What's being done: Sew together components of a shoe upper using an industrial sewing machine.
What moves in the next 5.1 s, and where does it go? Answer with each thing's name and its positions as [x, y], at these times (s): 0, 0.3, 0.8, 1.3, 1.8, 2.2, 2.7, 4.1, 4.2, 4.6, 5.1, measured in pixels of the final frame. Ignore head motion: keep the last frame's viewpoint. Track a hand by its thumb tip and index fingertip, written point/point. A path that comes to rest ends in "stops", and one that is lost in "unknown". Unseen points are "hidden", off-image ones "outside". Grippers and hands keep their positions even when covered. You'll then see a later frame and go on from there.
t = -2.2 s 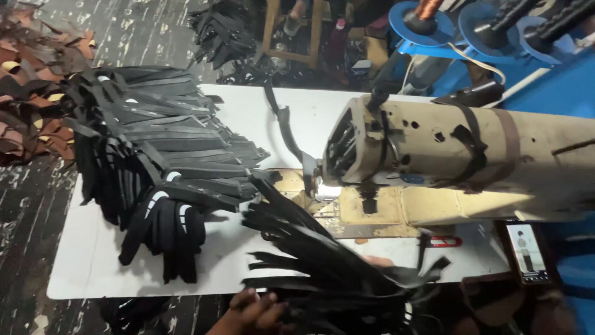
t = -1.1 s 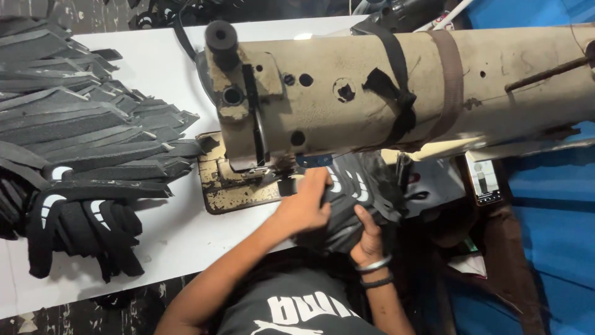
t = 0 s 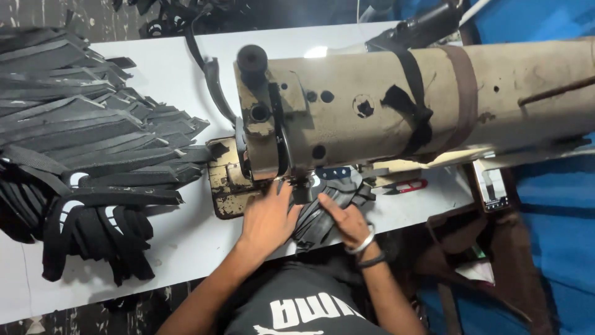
bundle of black V-shaped straps: [321, 207] [317, 199] [311, 208] [309, 215] [311, 212] [313, 217] [258, 216] stops
single black strap with white logo: hidden hidden hidden [325, 175] [368, 199] [403, 223] hidden hidden hidden hidden hidden
bundle of black V-shaped straps: [98, 221] [98, 221] [98, 221] [98, 221] [98, 221] [98, 221] [98, 221] [95, 216] [87, 224] [74, 215] [105, 214]
left hand: [299, 206]/[288, 189] [312, 209]/[306, 193] [309, 212]/[302, 201] [309, 211]/[305, 200] [309, 209]/[294, 202] [296, 212]/[290, 197] [96, 229]/[42, 223] [91, 241]/[9, 227] [82, 247]/[20, 229] [76, 241]/[16, 228] [90, 248]/[75, 233]
right hand: [324, 201]/[316, 202] [342, 205]/[360, 210] [346, 188]/[351, 183] [323, 181]/[337, 172] [367, 220]/[359, 217] [380, 244]/[378, 249] [300, 237]/[284, 219] [154, 250]/[154, 231] [146, 260]/[140, 230] [129, 245]/[124, 218] [141, 237]/[127, 216]

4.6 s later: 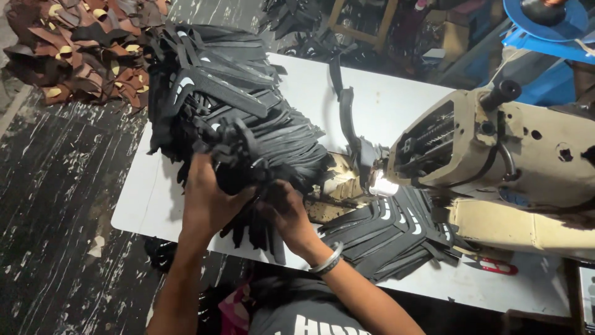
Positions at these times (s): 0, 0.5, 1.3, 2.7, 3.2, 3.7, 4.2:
bundle of black V-shaped straps: [251, 167] [282, 175] [306, 199] [460, 239] [434, 239] stops
left hand: [254, 186]/[225, 159] [275, 194]/[269, 179] [284, 219]/[291, 221] [447, 286]/[451, 252] [381, 245]/[380, 226] [257, 159]/[220, 143] [269, 183]/[243, 175]
right hand: [263, 208]/[267, 185] [281, 205]/[277, 185] [304, 242]/[294, 225] [435, 268]/[443, 266] [441, 252]/[455, 263] [277, 221]/[295, 193] [288, 210]/[290, 196]

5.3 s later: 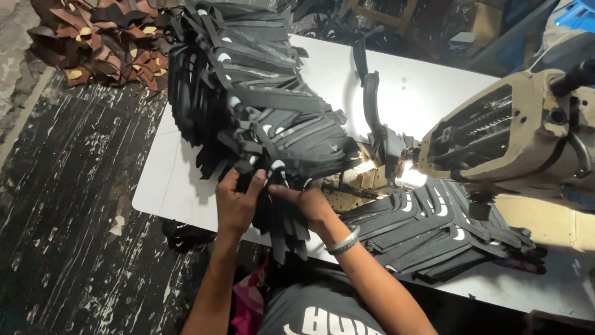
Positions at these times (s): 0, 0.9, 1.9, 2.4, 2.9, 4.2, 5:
thick bundle of black V-shaped straps: [284, 158] [296, 160] [302, 188] [296, 181] [287, 173] [300, 172] [311, 176]
left hand: [262, 174]/[255, 178] [247, 126]/[234, 116] [262, 175]/[264, 166] [291, 199]/[286, 185] [272, 180]/[270, 174] [298, 218]/[301, 199] [305, 213]/[305, 189]
right hand: [276, 190]/[276, 182] [293, 194]/[291, 184] [330, 244]/[315, 208] [319, 215]/[321, 218] [318, 213]/[328, 201] [314, 218]/[324, 199] [304, 223]/[322, 191]

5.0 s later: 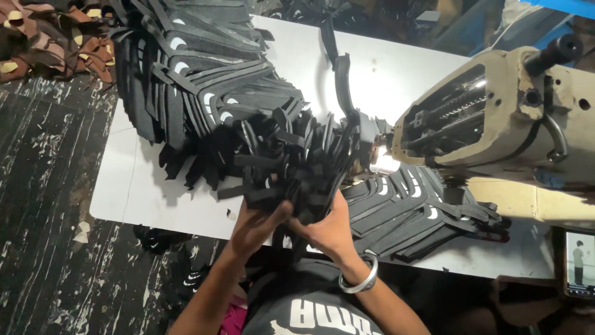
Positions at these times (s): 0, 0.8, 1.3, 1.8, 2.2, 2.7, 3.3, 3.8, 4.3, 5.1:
thick bundle of black V-shaped straps: [293, 167] [290, 182] [288, 185] [285, 186] [292, 192] [283, 199] [465, 252] [459, 216] [455, 227] [432, 215]
loose bundle of black V-shaped straps: hidden hidden hidden hidden hidden hidden [317, 158] [317, 158] [317, 158] [307, 166]
left hand: [289, 206]/[288, 181] [290, 212]/[291, 192] [272, 216]/[287, 209] [257, 218]/[279, 209] [288, 237]/[294, 229] [261, 239]/[268, 231] [419, 296]/[427, 273] [445, 242]/[425, 205] [397, 213]/[382, 182] [305, 177]/[261, 157]
right hand: [289, 216]/[305, 182] [313, 245]/[310, 227] [320, 220]/[322, 208] [314, 237]/[310, 206] [304, 242]/[301, 229] [318, 277]/[324, 254] [429, 304]/[432, 270] [446, 241]/[451, 226] [459, 225]/[459, 217] [308, 208]/[311, 175]

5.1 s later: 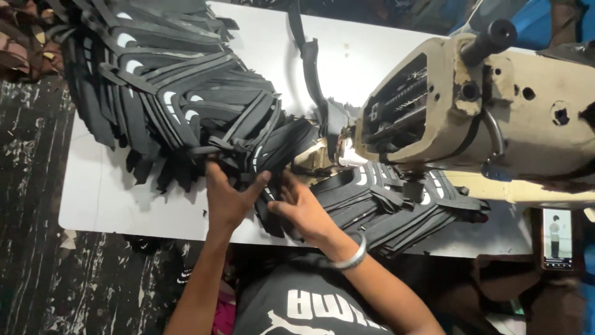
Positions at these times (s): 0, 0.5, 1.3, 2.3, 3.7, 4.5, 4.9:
loose bundle of black V-shaped straps: [270, 163] [252, 153] [240, 159] [256, 174] [316, 201] [302, 213] [269, 186]
left hand: [267, 175]/[222, 158] [259, 171]/[229, 162] [233, 190]/[212, 169] [221, 208]/[225, 197] [247, 178]/[249, 146] [217, 173]/[224, 153] [233, 180]/[241, 170]
right hand: [273, 207]/[276, 171] [253, 208]/[261, 195] [265, 201]/[257, 192] [282, 185]/[278, 173] [292, 247]/[290, 222] [289, 260]/[285, 225] [262, 224]/[255, 204]

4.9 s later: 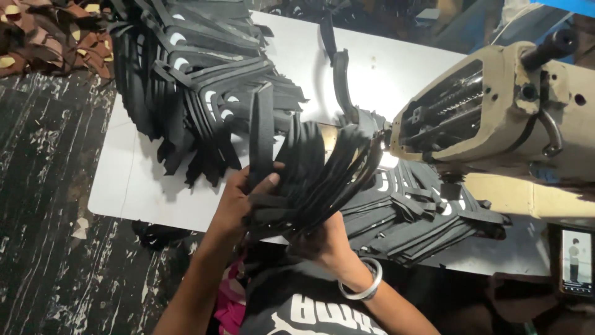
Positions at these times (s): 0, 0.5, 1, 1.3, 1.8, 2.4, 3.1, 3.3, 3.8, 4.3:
loose bundle of black V-shaped straps: [307, 186] [312, 208] [305, 194] [299, 202] [303, 204] [320, 203] [279, 178] [274, 177] [292, 249] [419, 270]
wide stack of black V-shaped straps: [191, 42] [191, 42] [191, 42] [191, 42] [203, 36] [137, 14] [184, 34] stops
left hand: [274, 177]/[281, 169] [195, 150]/[214, 141] [270, 183]/[271, 185] [193, 78]/[174, 63] [208, 65]/outside [158, 60]/[85, 8] [288, 242]/[262, 182] [275, 231]/[266, 192] [257, 256]/[307, 231] [409, 291]/[453, 291]
right hand: [298, 222]/[291, 203] [306, 257]/[314, 212] [293, 220]/[288, 196] [284, 241]/[284, 218] [294, 248]/[294, 239] [301, 222]/[283, 215] [270, 245]/[270, 212] [265, 265]/[265, 225] [343, 285]/[372, 211] outside/[418, 289]

